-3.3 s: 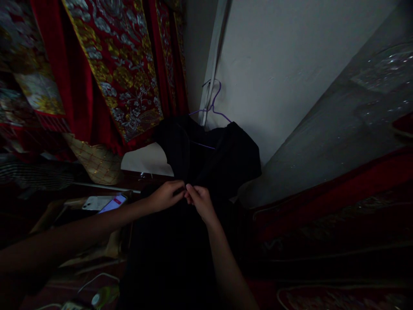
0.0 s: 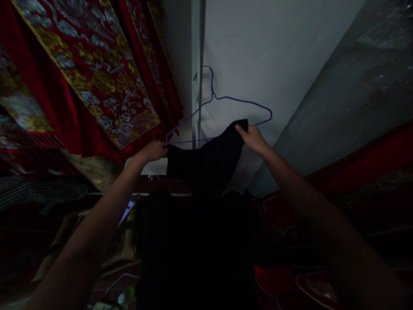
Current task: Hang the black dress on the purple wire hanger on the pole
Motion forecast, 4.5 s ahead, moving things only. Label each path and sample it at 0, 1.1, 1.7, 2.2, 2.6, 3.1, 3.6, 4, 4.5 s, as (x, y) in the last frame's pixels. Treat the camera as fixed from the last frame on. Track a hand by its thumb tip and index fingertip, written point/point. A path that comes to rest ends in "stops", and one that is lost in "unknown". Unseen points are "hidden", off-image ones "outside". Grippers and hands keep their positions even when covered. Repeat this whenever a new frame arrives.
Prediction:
black dress: (205, 177) (203, 176) (198, 171) (198, 169) (200, 169) (199, 182) (186, 192) (198, 160) (204, 175)
purple wire hanger: (214, 110) hidden (202, 109) (200, 107) (201, 106) (180, 114) (162, 138) (192, 81) (194, 104)
right hand: (234, 127)/(239, 137) (227, 134)/(235, 144) (247, 129)/(244, 122) unknown

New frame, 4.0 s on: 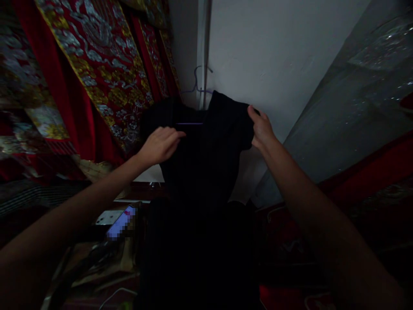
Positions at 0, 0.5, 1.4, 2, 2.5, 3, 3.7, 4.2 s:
black dress: (200, 168) (206, 182) (200, 178) (202, 174) (200, 179) (193, 184) (206, 200) (196, 182)
purple wire hanger: (197, 96) (198, 116) stops
left hand: (178, 141)/(183, 133) (198, 179)/(196, 181) (199, 196)/(191, 184) (204, 182)/(201, 168) (194, 119)/(194, 119) (166, 169)/(167, 173) (202, 191)/(204, 189) (169, 173)/(166, 174)
right hand: (247, 105)/(239, 108) (248, 136)/(250, 136) (200, 191)/(201, 197) (207, 121)/(207, 130) (205, 142)/(207, 149) (206, 176)/(205, 183) (215, 155)/(210, 157) (217, 140)/(221, 146)

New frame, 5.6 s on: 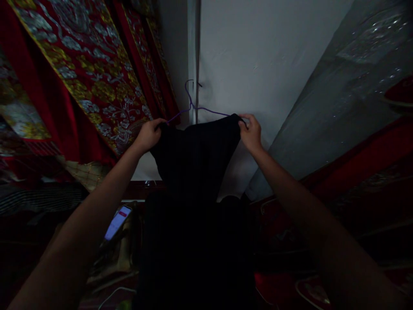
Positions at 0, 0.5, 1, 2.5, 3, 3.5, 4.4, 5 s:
black dress: (195, 168) (198, 168) (197, 171) (176, 194) (197, 169) (196, 180) (190, 180) (197, 179)
purple wire hanger: (193, 112) (191, 109) (189, 108) (178, 138) (206, 98) (196, 115) stops
left hand: (159, 131)/(169, 125) (161, 112)/(162, 113) (167, 117)/(166, 121) (205, 118)/(226, 132) (170, 165)/(177, 163) (190, 189)/(186, 183) (180, 187)/(173, 184) (202, 195)/(205, 196)

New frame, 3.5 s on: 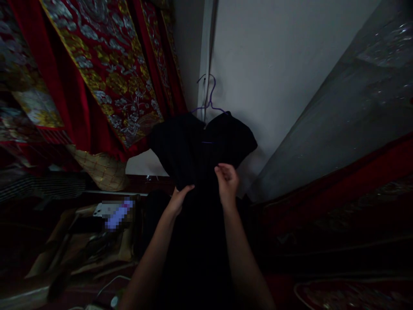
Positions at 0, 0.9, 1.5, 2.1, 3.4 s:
left hand: (195, 185)/(191, 179) (185, 183)/(178, 180) (206, 192)/(209, 194) (208, 167)/(210, 157) unknown
right hand: (219, 166)/(220, 165) (207, 180)/(207, 185) (210, 178)/(209, 184) (218, 129)/(216, 138) (214, 169)/(214, 178)

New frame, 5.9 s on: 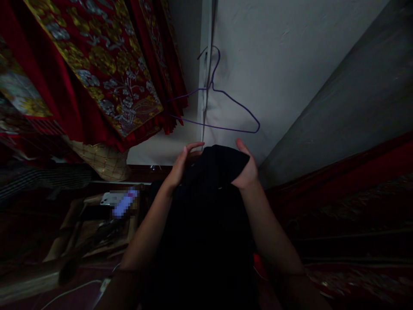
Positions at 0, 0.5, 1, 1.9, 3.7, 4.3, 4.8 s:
black dress: (208, 185) (207, 166) (205, 176) (207, 162) (218, 139) (199, 195) (202, 154)
purple wire hanger: (212, 101) (212, 101) (212, 101) (217, 89) (243, 52) (189, 155) (188, 85)
left hand: (189, 148)/(206, 151) (199, 162)/(196, 168) (182, 178)/(180, 176) (175, 111)/(181, 110) (168, 83)/(170, 80) (197, 164)/(198, 166) (168, 84)/(159, 62)
right hand: (236, 140)/(221, 152) (212, 125)/(207, 116) (235, 135)/(230, 135) (256, 125)/(270, 98) (291, 87)/(280, 106) (231, 145)/(227, 142) (262, 74)/(245, 84)

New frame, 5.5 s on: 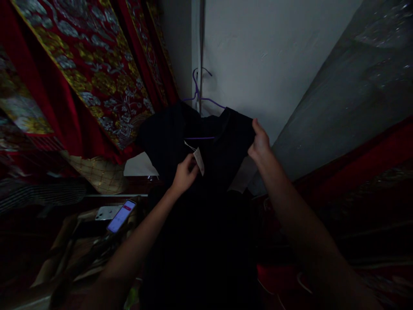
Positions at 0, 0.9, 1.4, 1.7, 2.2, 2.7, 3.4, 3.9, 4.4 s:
black dress: (203, 172) (203, 172) (201, 170) (202, 169) (203, 171) (203, 174) (197, 167) (203, 168) (189, 164)
left hand: (200, 166)/(199, 154) (196, 176)/(194, 171) (212, 188)/(215, 187) (206, 189)/(196, 176) (210, 193)/(209, 186) (211, 193)/(207, 186) (213, 191)/(212, 184) (202, 122)/(204, 124) unknown

